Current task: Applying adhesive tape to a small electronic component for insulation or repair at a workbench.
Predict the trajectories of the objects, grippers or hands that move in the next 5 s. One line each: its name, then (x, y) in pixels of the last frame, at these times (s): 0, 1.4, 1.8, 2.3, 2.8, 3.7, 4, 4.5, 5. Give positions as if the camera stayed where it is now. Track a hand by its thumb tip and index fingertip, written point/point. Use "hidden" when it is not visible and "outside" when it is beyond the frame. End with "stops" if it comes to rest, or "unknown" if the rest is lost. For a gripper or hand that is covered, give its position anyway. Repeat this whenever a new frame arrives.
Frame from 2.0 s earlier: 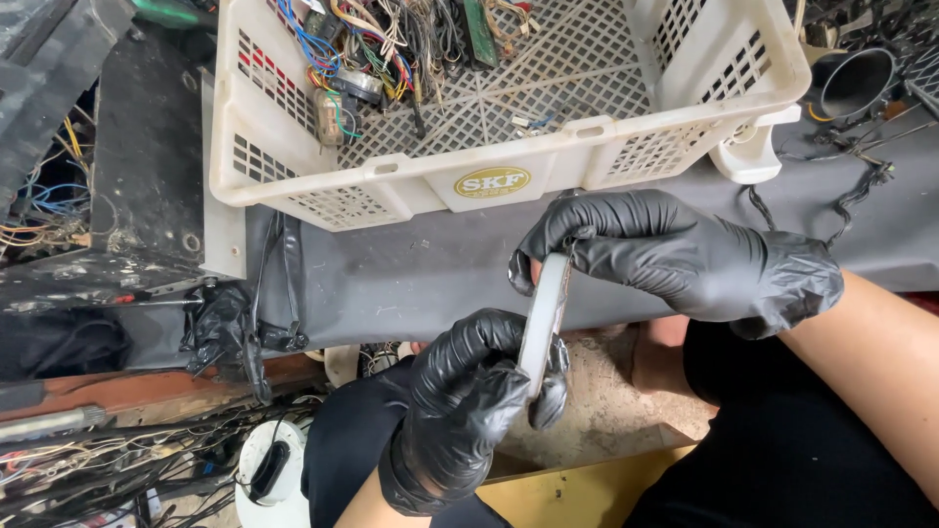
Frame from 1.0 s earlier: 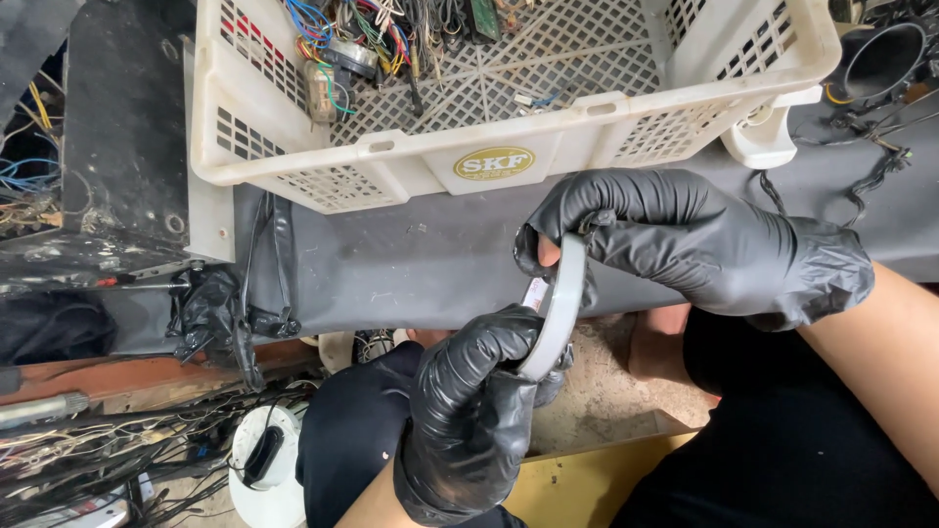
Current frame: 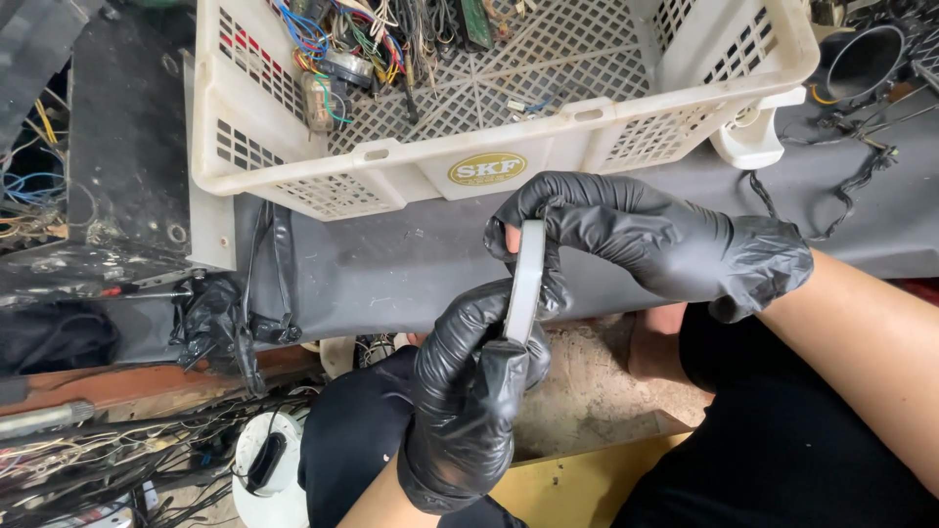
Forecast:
roll of clear adhesive tape: (525, 285) (510, 286) (514, 271) (497, 235) (532, 174) (583, 212) (574, 209) (567, 208) (562, 219)
left hand: (519, 347)/(531, 296) (505, 300)/(519, 305) (503, 287)/(524, 295) (476, 270)/(512, 248) (483, 254)/(473, 190) (575, 267)/(559, 236) (578, 269)/(560, 221) (569, 260)/(561, 220) (542, 268)/(543, 259)
right hand: (553, 222)/(510, 244) (544, 274)/(506, 259) (545, 237)/(499, 239) (518, 206)/(487, 200) (594, 113)/(580, 162) (582, 183)/(550, 155) (570, 173)/(535, 167) (546, 182)/(521, 173) (576, 194)/(528, 168)

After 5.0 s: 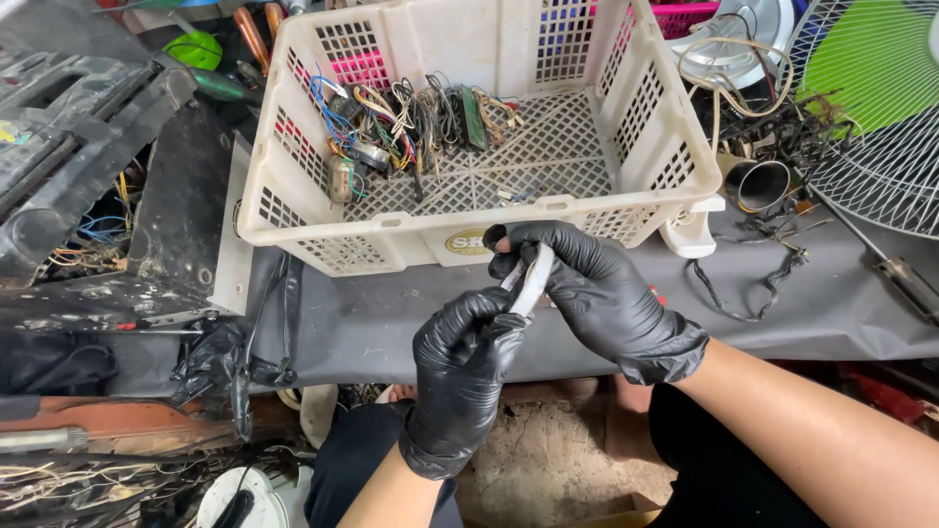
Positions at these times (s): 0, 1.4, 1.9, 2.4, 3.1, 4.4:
right hand: (539, 264)/(506, 244) (505, 273)/(492, 268) (507, 275)/(496, 265) (505, 277)/(492, 268) (509, 280)/(498, 268) (511, 281)/(498, 264)

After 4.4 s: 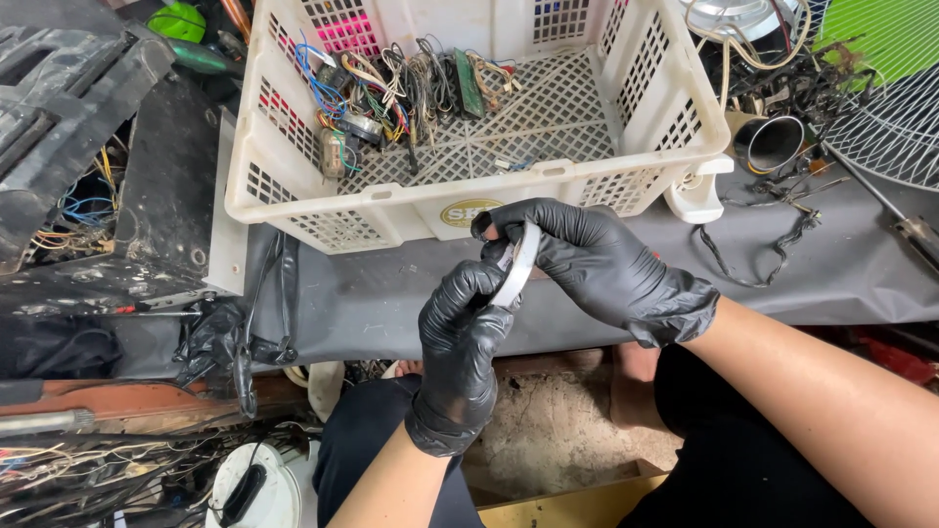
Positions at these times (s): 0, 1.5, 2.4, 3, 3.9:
roll of clear adhesive tape: (515, 265) (525, 290) (522, 309) (537, 299) (574, 279)
left hand: (518, 301)/(504, 285) (518, 325)/(505, 328) (485, 301)/(494, 314) (524, 273)/(514, 301) (551, 244)/(546, 270)
right hand: (506, 250)/(493, 232) (567, 305)/(545, 286) (604, 322)/(550, 310) (567, 331)/(550, 315) (601, 291)/(581, 296)

